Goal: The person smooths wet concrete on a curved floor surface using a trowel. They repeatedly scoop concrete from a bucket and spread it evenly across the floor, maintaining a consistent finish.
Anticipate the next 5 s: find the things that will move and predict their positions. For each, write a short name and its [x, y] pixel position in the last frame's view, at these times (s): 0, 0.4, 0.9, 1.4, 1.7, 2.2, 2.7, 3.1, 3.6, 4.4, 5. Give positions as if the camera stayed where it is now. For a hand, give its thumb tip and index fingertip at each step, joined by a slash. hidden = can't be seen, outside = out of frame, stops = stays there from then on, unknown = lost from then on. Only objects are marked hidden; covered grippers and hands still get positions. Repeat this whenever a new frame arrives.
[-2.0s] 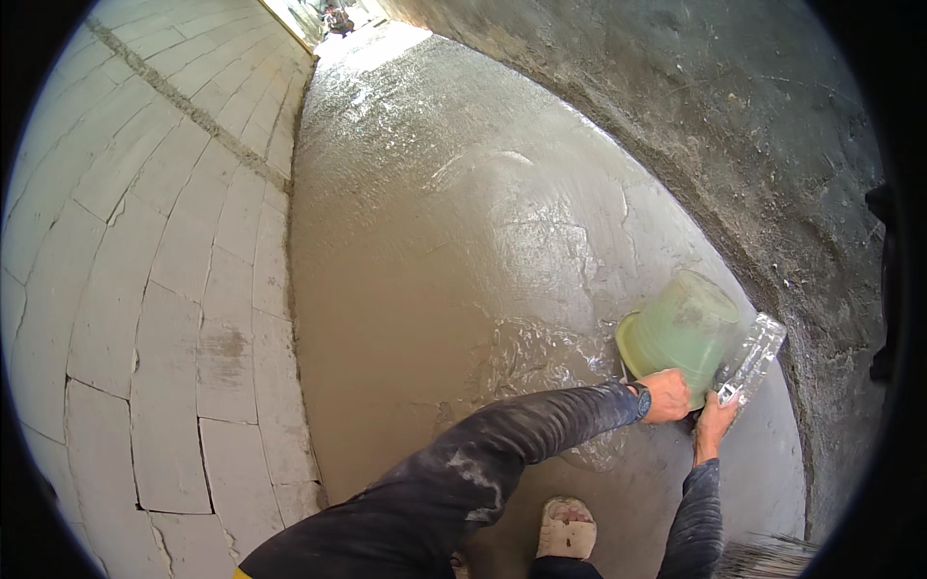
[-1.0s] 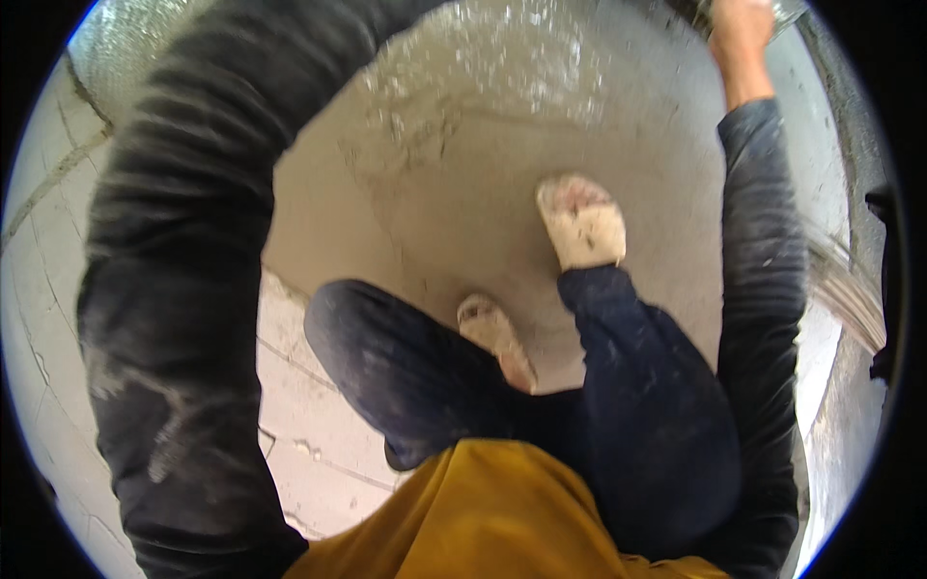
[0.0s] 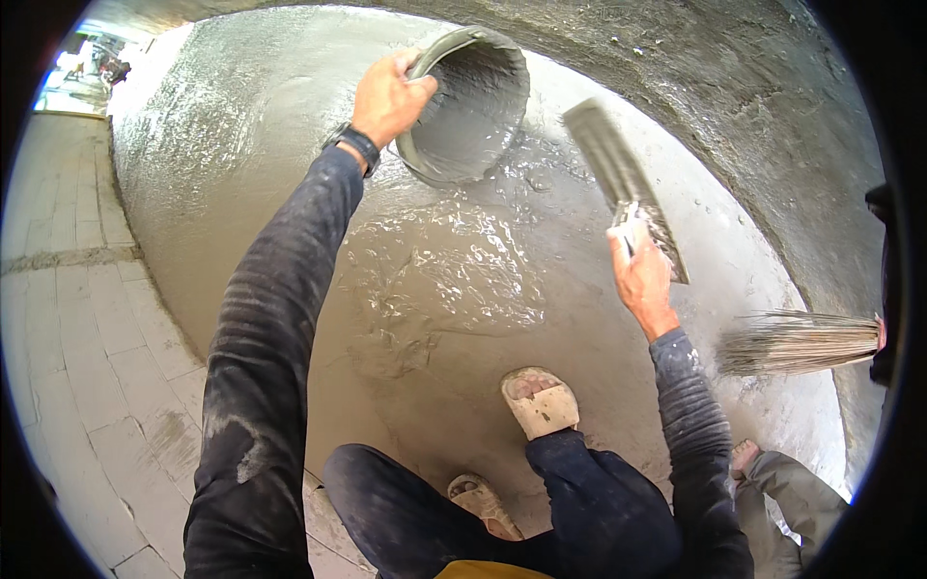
green plastic bucket: [463, 107] [488, 107] [540, 153] [445, 133] [425, 150] [459, 181] [450, 201] [452, 202] [452, 177] [484, 206] [340, 200]
steel finishing trowel: [623, 188] [585, 143] [501, 260] [577, 211] [597, 213] [548, 164] [518, 173] [514, 205] [524, 160] [464, 254] [605, 237]
left hand: [434, 80]/[429, 69] [471, 108]/[459, 94] [495, 147]/[465, 140] [395, 76]/[361, 111] [370, 95]/[362, 122] [422, 87]/[419, 98] [470, 94]/[453, 96] [452, 88]/[434, 87] [466, 65]/[441, 73] [486, 114]/[408, 125] [274, 145]/[252, 198]
right hand: [611, 226]/[627, 214] [553, 173]/[569, 160] [504, 225]/[497, 243] [592, 262]/[595, 269] [584, 260]/[602, 251] [549, 199]/[555, 194] [504, 244]/[513, 240] [518, 243]/[521, 239] [534, 195]/[531, 181] [459, 253]/[463, 267] [596, 270]/[609, 259]

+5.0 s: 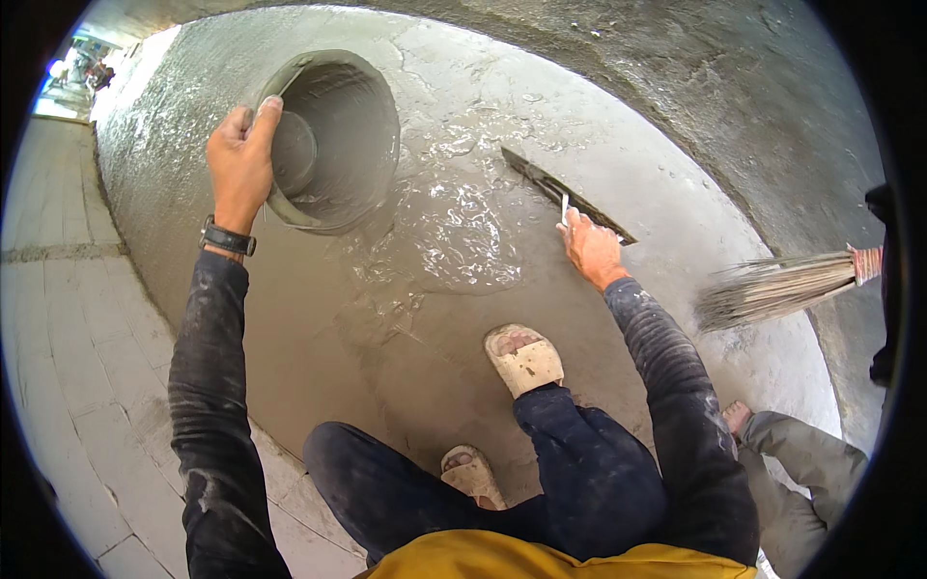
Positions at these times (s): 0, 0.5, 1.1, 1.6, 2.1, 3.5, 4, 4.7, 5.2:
green plastic bucket: [327, 140] [536, 86] [723, 378] [681, 359] [681, 363] hidden hidden hidden hidden
steel finishing trowel: [568, 197] [613, 226] [586, 277] [593, 255] [615, 244] [368, 295] [411, 304] [439, 182] [441, 86]
left hand: [274, 100]/[251, 146] [439, 25]/[432, 63] [729, 331]/[715, 337] [680, 323]/[672, 303] [676, 336]/[678, 291] [421, 538]/[408, 517] [423, 527]/[409, 500] [426, 429]/[415, 409] [374, 403]/[375, 404]
right hand: [562, 227]/[573, 218] [601, 252]/[611, 248] [568, 291]/[580, 296] [574, 299]/[589, 300] [594, 283]/[612, 286] [388, 311]/[403, 286] [433, 327]/[440, 299] [458, 189]/[468, 170] [457, 86]/[473, 74]

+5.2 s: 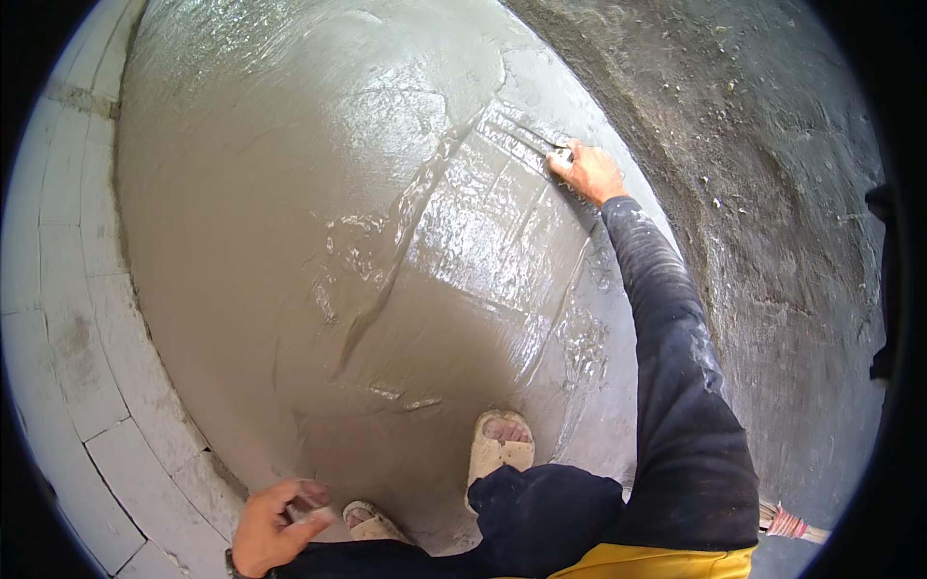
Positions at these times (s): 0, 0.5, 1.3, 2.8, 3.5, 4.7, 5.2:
steel finishing trowel: [533, 145] [632, 220] [503, 142] [502, 71] [592, 145] [539, 76] [521, 61]
left hand: [332, 515]/[324, 495] [207, 556]/[199, 528] [208, 497]/[203, 470] [187, 509]/[182, 492] outside outside outside
right hand: [551, 159]/[571, 152] [640, 217]/[642, 228] [521, 158]/[541, 152] [518, 84]/[539, 79] [613, 137]/[625, 144] [549, 59]/[568, 63] [522, 47]/[542, 60]

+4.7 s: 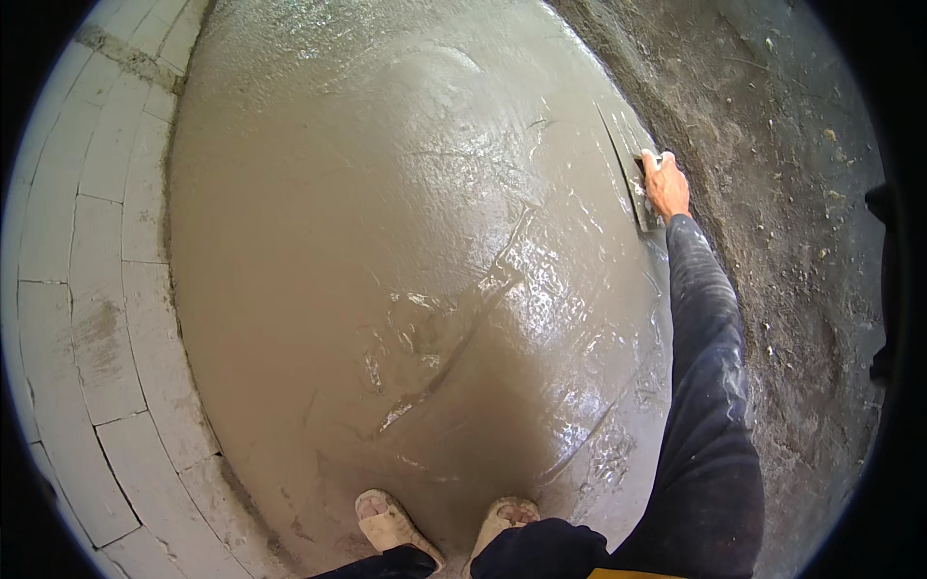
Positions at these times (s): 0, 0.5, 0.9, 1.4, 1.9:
steel finishing trowel: [632, 166] [616, 146] [586, 138] [633, 221] [577, 250]
left hand: outside outside outside outside [192, 526]/[191, 517]
right hand: [646, 152]/[662, 157] [622, 132]/[637, 147] [593, 152]/[614, 153] [651, 208]/[658, 215] [590, 239]/[609, 238]

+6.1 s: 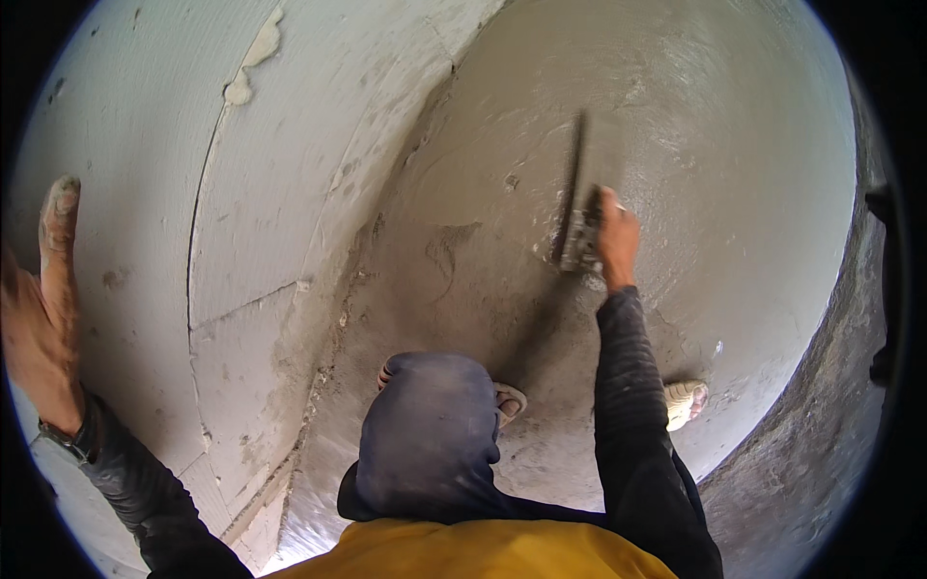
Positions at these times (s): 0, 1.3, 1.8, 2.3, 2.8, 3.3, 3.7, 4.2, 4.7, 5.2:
steel finishing trowel: [582, 195] [640, 249] [737, 339] [785, 369] [790, 418] [746, 350] [782, 342] [771, 364] [791, 331] [786, 342]
right hand: [606, 197]/[606, 211] [636, 255]/[647, 257] [733, 352]/[731, 359] [777, 381]/[778, 384] [770, 438]/[780, 436] [733, 368]/[735, 370] [775, 356]/[773, 362] [778, 375]/[769, 377] [795, 340]/[784, 344] [799, 348]/[789, 351]

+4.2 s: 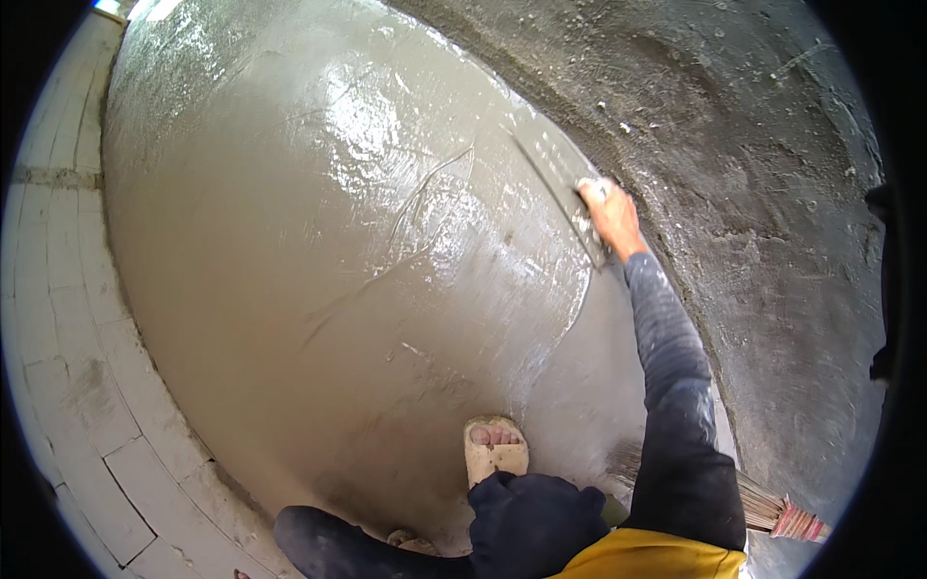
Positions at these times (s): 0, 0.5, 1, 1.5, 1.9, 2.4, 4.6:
steel finishing trowel: [565, 193] [522, 143] [536, 159] [438, 211] [507, 213] [570, 202] [465, 96]
left hand: [245, 577]/[236, 569] outside/[246, 574] outside/[247, 578] [232, 553]/[228, 541] [222, 527]/[209, 508] [223, 517]/[212, 500] [259, 574]/[260, 563]
right hand: [582, 186]/[593, 190] [532, 140]/[547, 153] [548, 133]/[563, 143] [446, 199]/[464, 213] [521, 243]/[544, 232] [584, 197]/[595, 201] [475, 83]/[495, 80]

